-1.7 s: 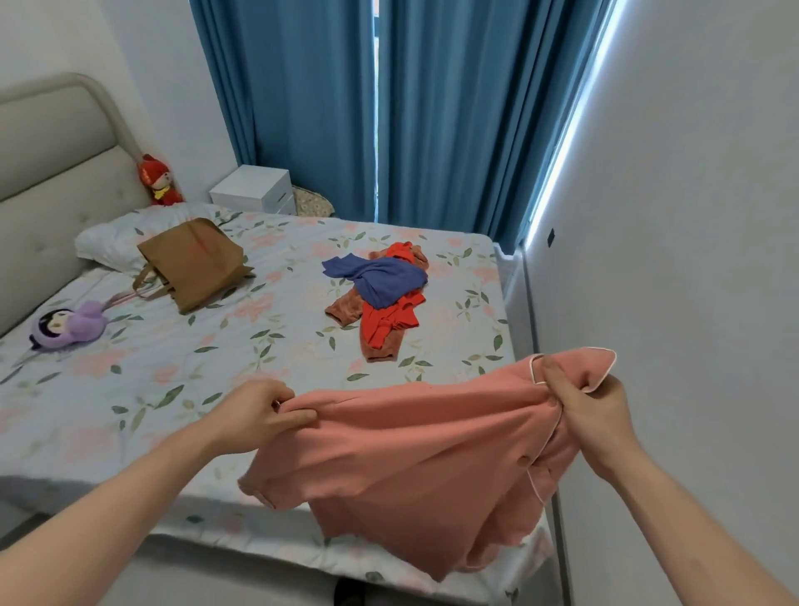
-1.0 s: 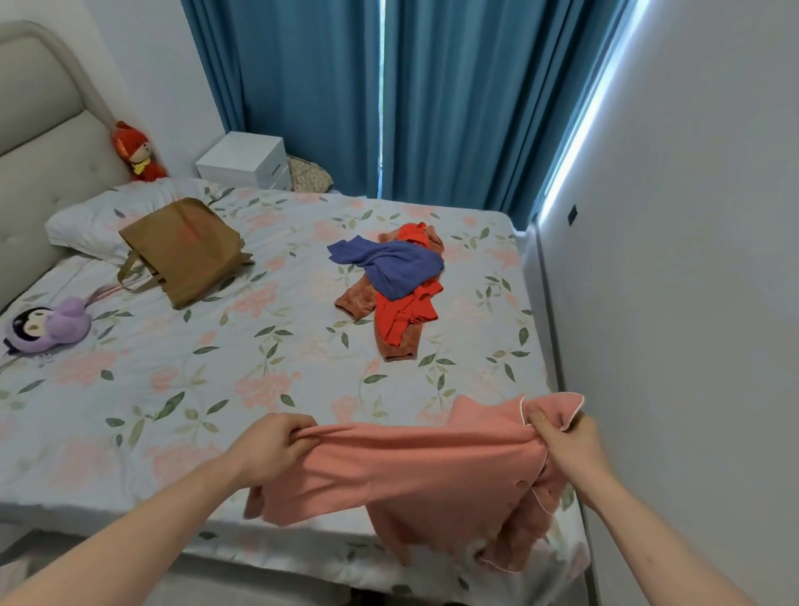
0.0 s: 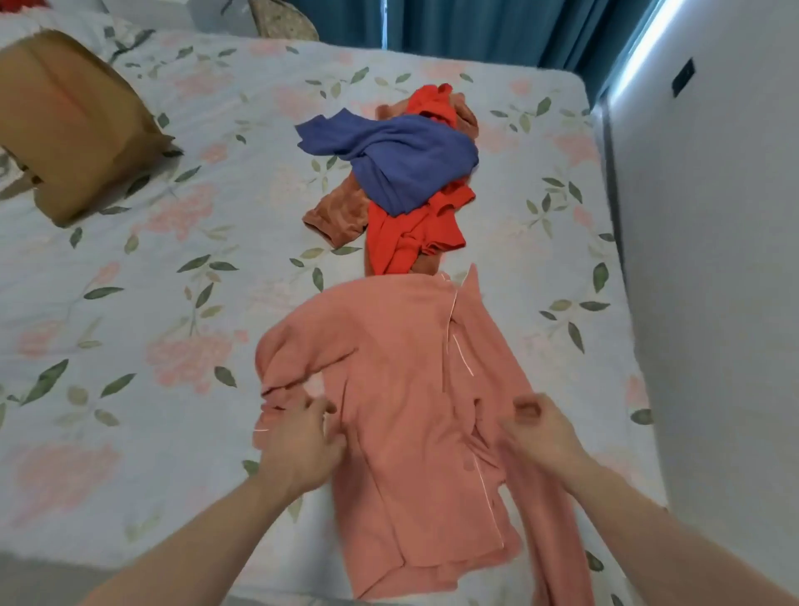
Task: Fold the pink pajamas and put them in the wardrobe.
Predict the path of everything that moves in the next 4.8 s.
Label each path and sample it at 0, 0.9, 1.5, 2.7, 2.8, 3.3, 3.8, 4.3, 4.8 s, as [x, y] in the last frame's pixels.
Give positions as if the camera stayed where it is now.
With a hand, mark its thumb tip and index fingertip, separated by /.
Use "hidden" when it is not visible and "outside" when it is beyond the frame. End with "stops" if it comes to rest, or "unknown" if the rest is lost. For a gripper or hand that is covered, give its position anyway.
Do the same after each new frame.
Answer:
pink pajama top: [412, 425] [412, 425] [409, 441] [414, 442] [418, 446] [411, 444] [407, 450] [413, 455] [413, 454]
left hand: [341, 434]/[331, 412] [269, 584]/[268, 582] [334, 594]/[362, 577] [439, 526]/[446, 494] [403, 477]/[413, 457] [314, 414]/[299, 404] [285, 412]/[303, 390] [393, 491]/[398, 447] [387, 593]/[401, 548]
right hand: [497, 421]/[513, 406] [493, 592]/[506, 581] outside [549, 533]/[549, 550] [562, 513]/[556, 527] [495, 463]/[485, 434] [447, 560]/[446, 514] [448, 570]/[455, 523] [451, 591]/[457, 550]

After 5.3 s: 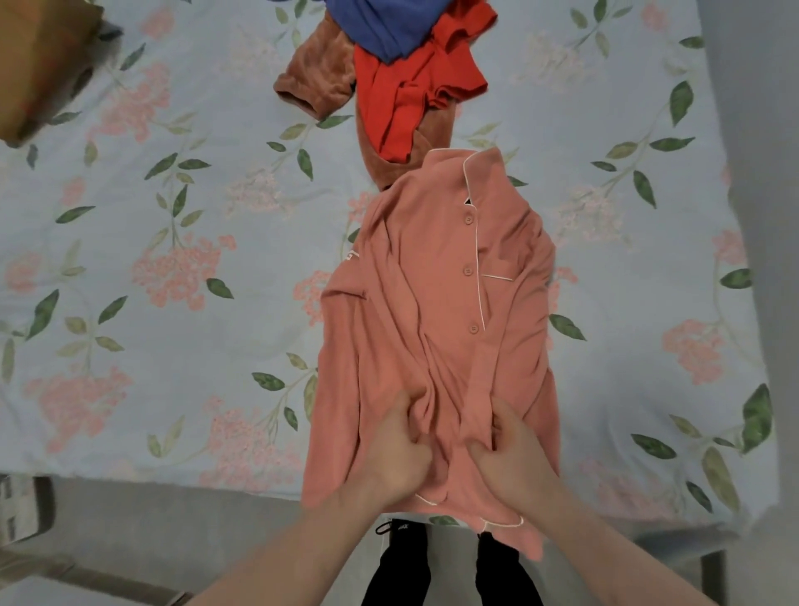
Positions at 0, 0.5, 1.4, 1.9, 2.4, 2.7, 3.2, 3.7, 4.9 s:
pink pajama top: [434, 344] [436, 349] [442, 334] [442, 315] [434, 367] [435, 373] [432, 372] [438, 370] [440, 382]
left hand: [415, 441]/[418, 394] [387, 293]/[377, 269] [424, 217]/[424, 212] [397, 177]/[404, 160] [382, 312]/[406, 310] [405, 309]/[397, 306] [439, 350]/[435, 337] [440, 324]/[360, 266] [423, 389]/[433, 349]
right hand: [472, 447]/[470, 415] [513, 307]/[539, 272] [503, 220]/[503, 207] [519, 178]/[505, 172] [534, 320]/[518, 313] [521, 301]/[512, 285] [487, 324]/[471, 313] [453, 332]/[521, 275] [496, 362]/[492, 341]

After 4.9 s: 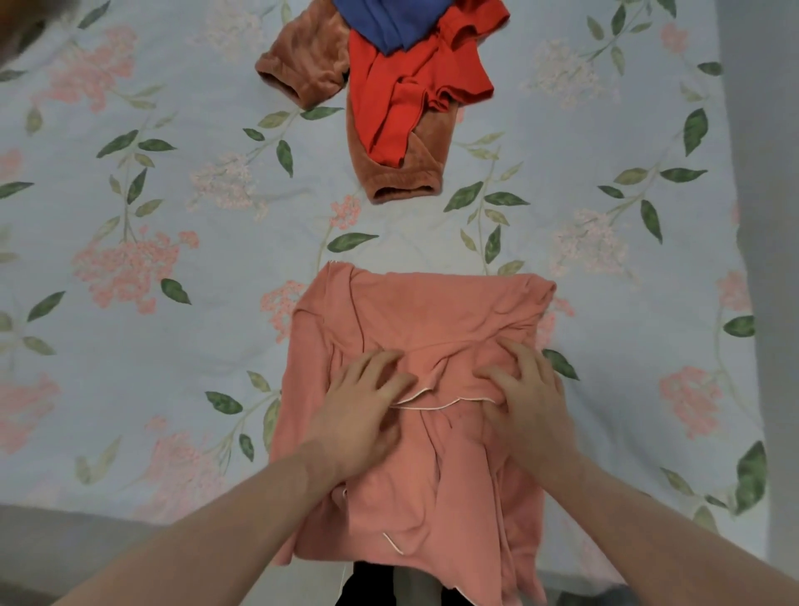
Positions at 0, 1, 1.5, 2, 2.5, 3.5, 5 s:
pink pajama top: [418, 419] [416, 432] [413, 440] [426, 364] [431, 347] [432, 341] [430, 351]
left hand: [398, 429]/[413, 383] [303, 509]/[271, 494] [293, 506]/[297, 503] [304, 283]/[314, 290] [422, 362]/[417, 304] [445, 326]/[422, 273] [440, 357]/[443, 312]
right hand: [482, 401]/[479, 376] [483, 547]/[536, 506] [506, 531]/[513, 548] [553, 341]/[541, 340] [493, 364]/[517, 303] [472, 302]/[503, 268] [507, 336]/[531, 314]

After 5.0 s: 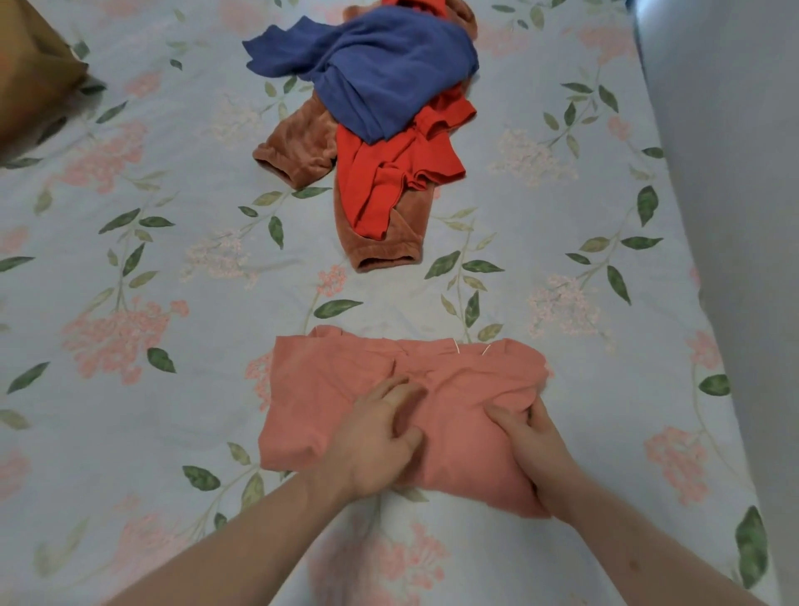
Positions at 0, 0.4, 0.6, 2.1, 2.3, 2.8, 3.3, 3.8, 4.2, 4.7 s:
pink pajama top: [412, 419] [360, 391] [328, 391] [324, 401] [329, 445] hidden hidden hidden hidden hidden
left hand: [421, 425]/[423, 378] [361, 357]/[382, 373] [321, 357]/[338, 356] [303, 360]/[268, 360] [299, 407]/[250, 386] unknown
right hand: [486, 401]/[510, 377] [391, 389]/[406, 338] [331, 408]/[338, 339] [333, 381]/[380, 336] [350, 421]/[387, 370] unknown

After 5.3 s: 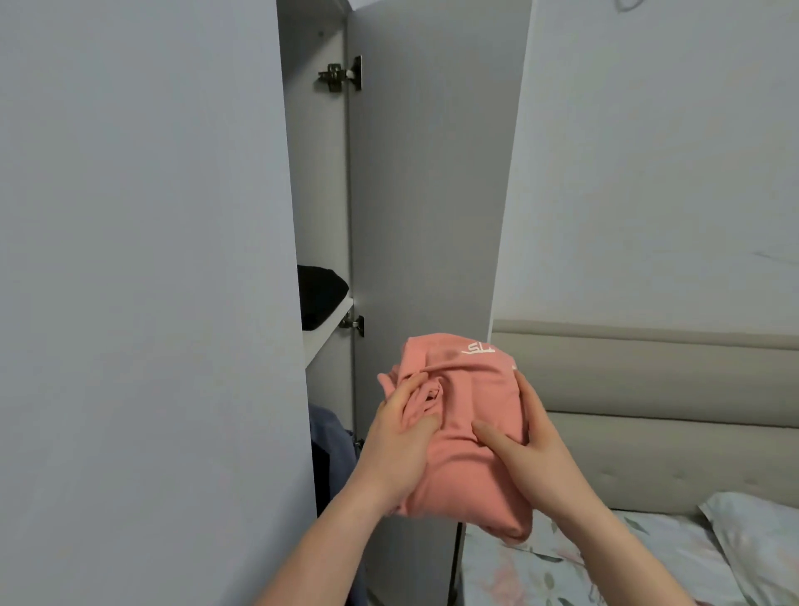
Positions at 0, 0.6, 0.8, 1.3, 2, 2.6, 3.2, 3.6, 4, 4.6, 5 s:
pink pajama top: [459, 431] [404, 329] [390, 310] [347, 267] [288, 242] [272, 257] [270, 263] [275, 262] [275, 262] [275, 262] hidden
left hand: [438, 413]/[439, 374] [381, 318]/[380, 291] [365, 305]/[363, 278] [338, 263]/[325, 237] [293, 252]/[272, 229] [296, 254]/[269, 247] [296, 278]/[283, 263] [313, 300]/[301, 276] [343, 342]/[331, 311] [400, 416]/[403, 383] [487, 458]/[499, 431]
right hand: [476, 422]/[507, 363] [411, 318]/[439, 272] [394, 299]/[413, 257] [359, 260]/[370, 224] [305, 229]/[304, 197] [289, 242]/[279, 226] [302, 249]/[291, 248] [338, 286]/[333, 269] [375, 357]/[368, 335] [466, 459]/[465, 437] [589, 540]/[593, 511]

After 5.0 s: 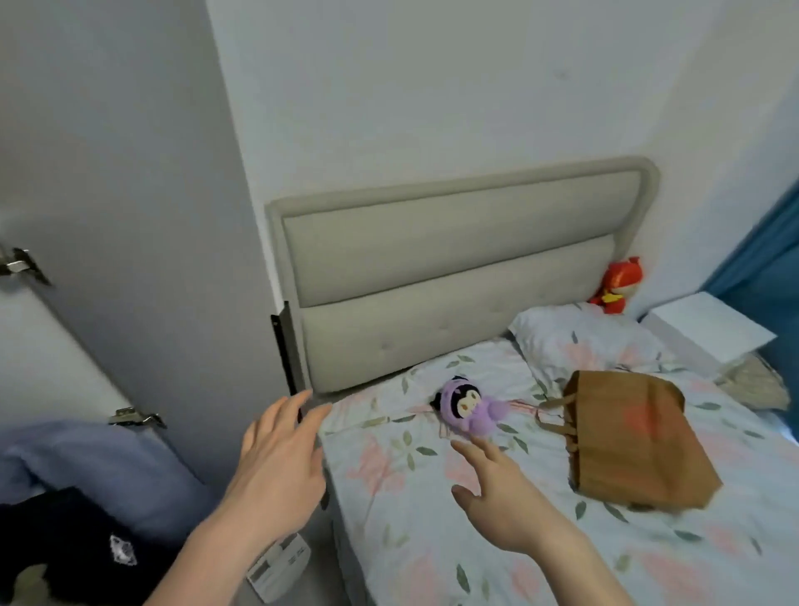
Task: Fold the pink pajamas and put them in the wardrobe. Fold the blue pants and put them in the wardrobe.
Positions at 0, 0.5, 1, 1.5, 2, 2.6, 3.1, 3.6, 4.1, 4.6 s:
left hand: [316, 439]/[328, 389] [547, 476]/[574, 441] outside outside unknown
right hand: [454, 480]/[453, 434] outside/[689, 578] outside unknown

